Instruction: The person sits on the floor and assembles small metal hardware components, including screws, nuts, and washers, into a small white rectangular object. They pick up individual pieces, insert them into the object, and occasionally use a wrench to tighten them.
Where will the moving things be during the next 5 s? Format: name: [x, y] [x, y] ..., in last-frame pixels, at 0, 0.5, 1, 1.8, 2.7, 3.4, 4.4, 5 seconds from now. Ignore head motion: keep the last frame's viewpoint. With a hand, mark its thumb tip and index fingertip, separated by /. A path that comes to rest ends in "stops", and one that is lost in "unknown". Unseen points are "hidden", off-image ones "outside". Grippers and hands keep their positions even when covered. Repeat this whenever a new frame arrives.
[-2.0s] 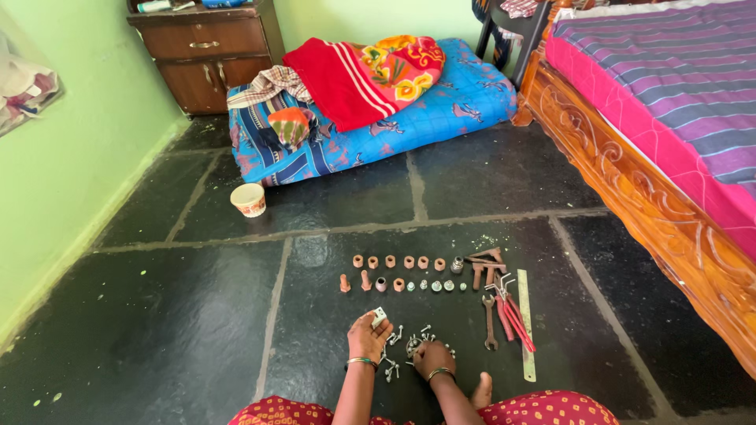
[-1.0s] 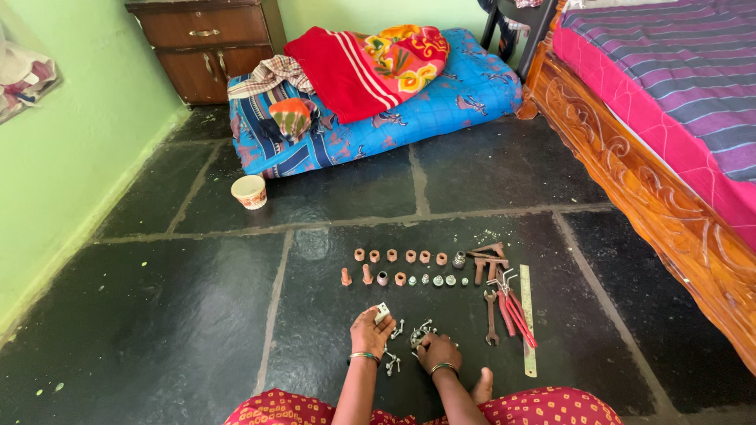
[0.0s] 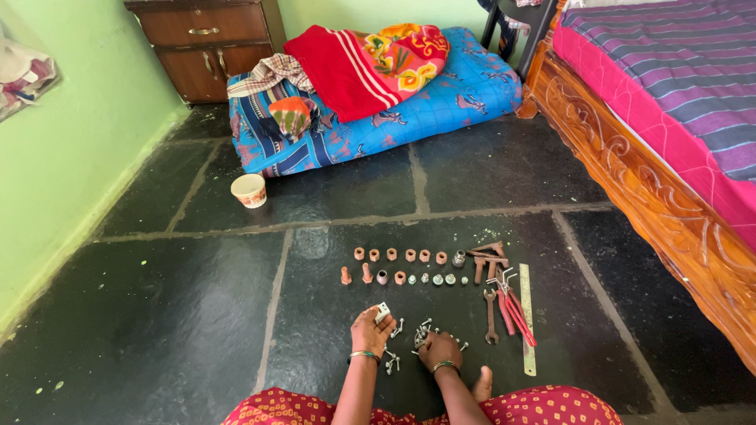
small white rectangular metal bracket: [382, 312] [383, 311] [381, 311] [373, 306] [378, 311] [401, 316] [408, 320] [407, 318]
metal ring pin with crossbar: hidden hidden hidden [439, 312] [403, 343] stops
left hand: [374, 309]/[378, 306] [374, 308]/[378, 306] [372, 309]/[377, 305] [363, 306]/[368, 302] [369, 311]/[374, 308] [388, 311]/[399, 310] [399, 318]/[407, 315] [387, 311]/[406, 314]
right hand: [423, 346]/[426, 345] [426, 346]/[426, 347] [423, 354]/[426, 330] [443, 318]/[446, 323] [430, 354]/[438, 352] [417, 313]/[419, 308] [415, 316]/[414, 310] [420, 315]/[413, 304]

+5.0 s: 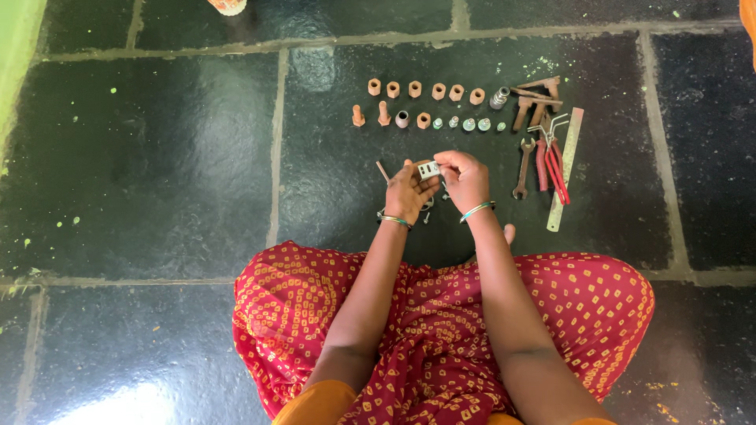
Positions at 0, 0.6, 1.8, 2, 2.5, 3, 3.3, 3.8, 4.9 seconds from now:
small white rectangular metal bracket: [429, 170] [434, 169] [397, 153] [391, 153] [382, 153] [386, 154] [397, 154] [423, 168] [429, 169]
left hand: [406, 161]/[428, 163] [415, 164]/[432, 163] [382, 156]/[391, 149] [379, 155]/[385, 148] [369, 158]/[379, 150] [370, 159]/[382, 150] [377, 156]/[392, 152] [399, 164]/[418, 164] [418, 166]/[422, 164]
right hand: [446, 168]/[439, 156] [446, 163]/[441, 157] [500, 173]/[501, 169] [483, 191]/[486, 186] [463, 199]/[464, 196] [451, 210]/[459, 206] [463, 200]/[469, 199] [441, 161]/[441, 156] [457, 161]/[455, 150]

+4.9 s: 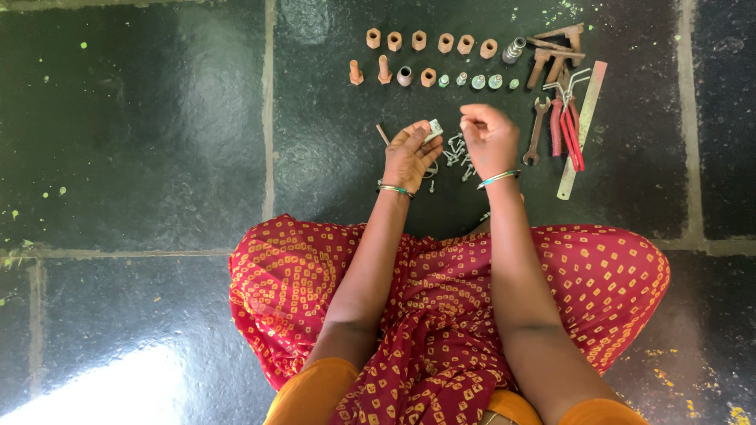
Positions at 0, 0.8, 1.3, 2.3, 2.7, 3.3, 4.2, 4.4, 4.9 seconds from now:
left hand: [421, 126]/[426, 124] [427, 140]/[425, 129] [420, 120]/[424, 120] [419, 118]/[428, 117] [417, 117]/[427, 117] [418, 115]/[429, 118] [412, 112]/[423, 115] [412, 112]/[422, 114] [418, 115]/[428, 117]
right hand: [464, 121]/[463, 109] [455, 146]/[465, 138] [453, 134]/[455, 132] [432, 122]/[429, 117] stops

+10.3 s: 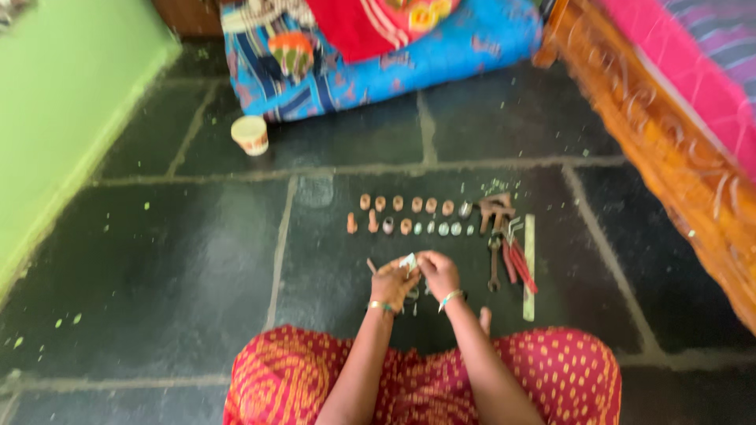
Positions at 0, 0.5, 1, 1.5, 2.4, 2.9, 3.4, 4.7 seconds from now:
long silver screw: hidden hidden hidden [404, 263] hidden hidden hidden [428, 262]
left hand: [406, 264]/[409, 260] [396, 262]/[407, 259] [404, 263]/[409, 261] [405, 263]/[409, 260] [399, 263]/[410, 262] [391, 259]/[400, 258] [394, 262]/[405, 261] [406, 264]/[407, 256]
right hand: [419, 260]/[418, 257] [422, 257]/[415, 259] [414, 265]/[414, 261] [418, 261]/[414, 261] [416, 263]/[416, 263] [412, 269]/[410, 256] [416, 257]/[415, 253] [442, 262]/[438, 257]

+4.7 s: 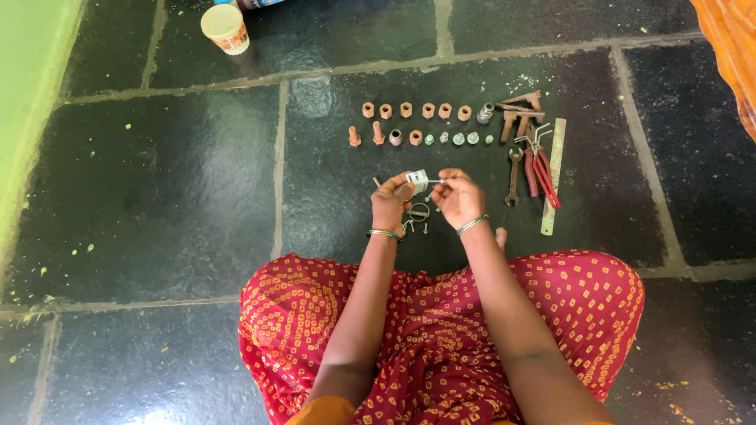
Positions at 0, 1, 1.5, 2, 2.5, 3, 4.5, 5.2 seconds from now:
small white rectangular metal bracket: [418, 181] [429, 176] [418, 172] [404, 172] [418, 188] [417, 186] [417, 197] [414, 181]
left hand: [410, 185]/[411, 176] [424, 194]/[433, 188] [416, 185]/[418, 180] [393, 178]/[394, 173] [405, 188]/[409, 175] [409, 189]/[405, 180] [410, 186]/[413, 182] [400, 180]/[404, 173]
right hand: [451, 180]/[446, 175] [451, 174]/[437, 176] [436, 183]/[430, 174] [435, 186]/[432, 173] [429, 188]/[425, 182] [436, 182]/[431, 174] [427, 189]/[423, 185] [441, 172]/[442, 169]

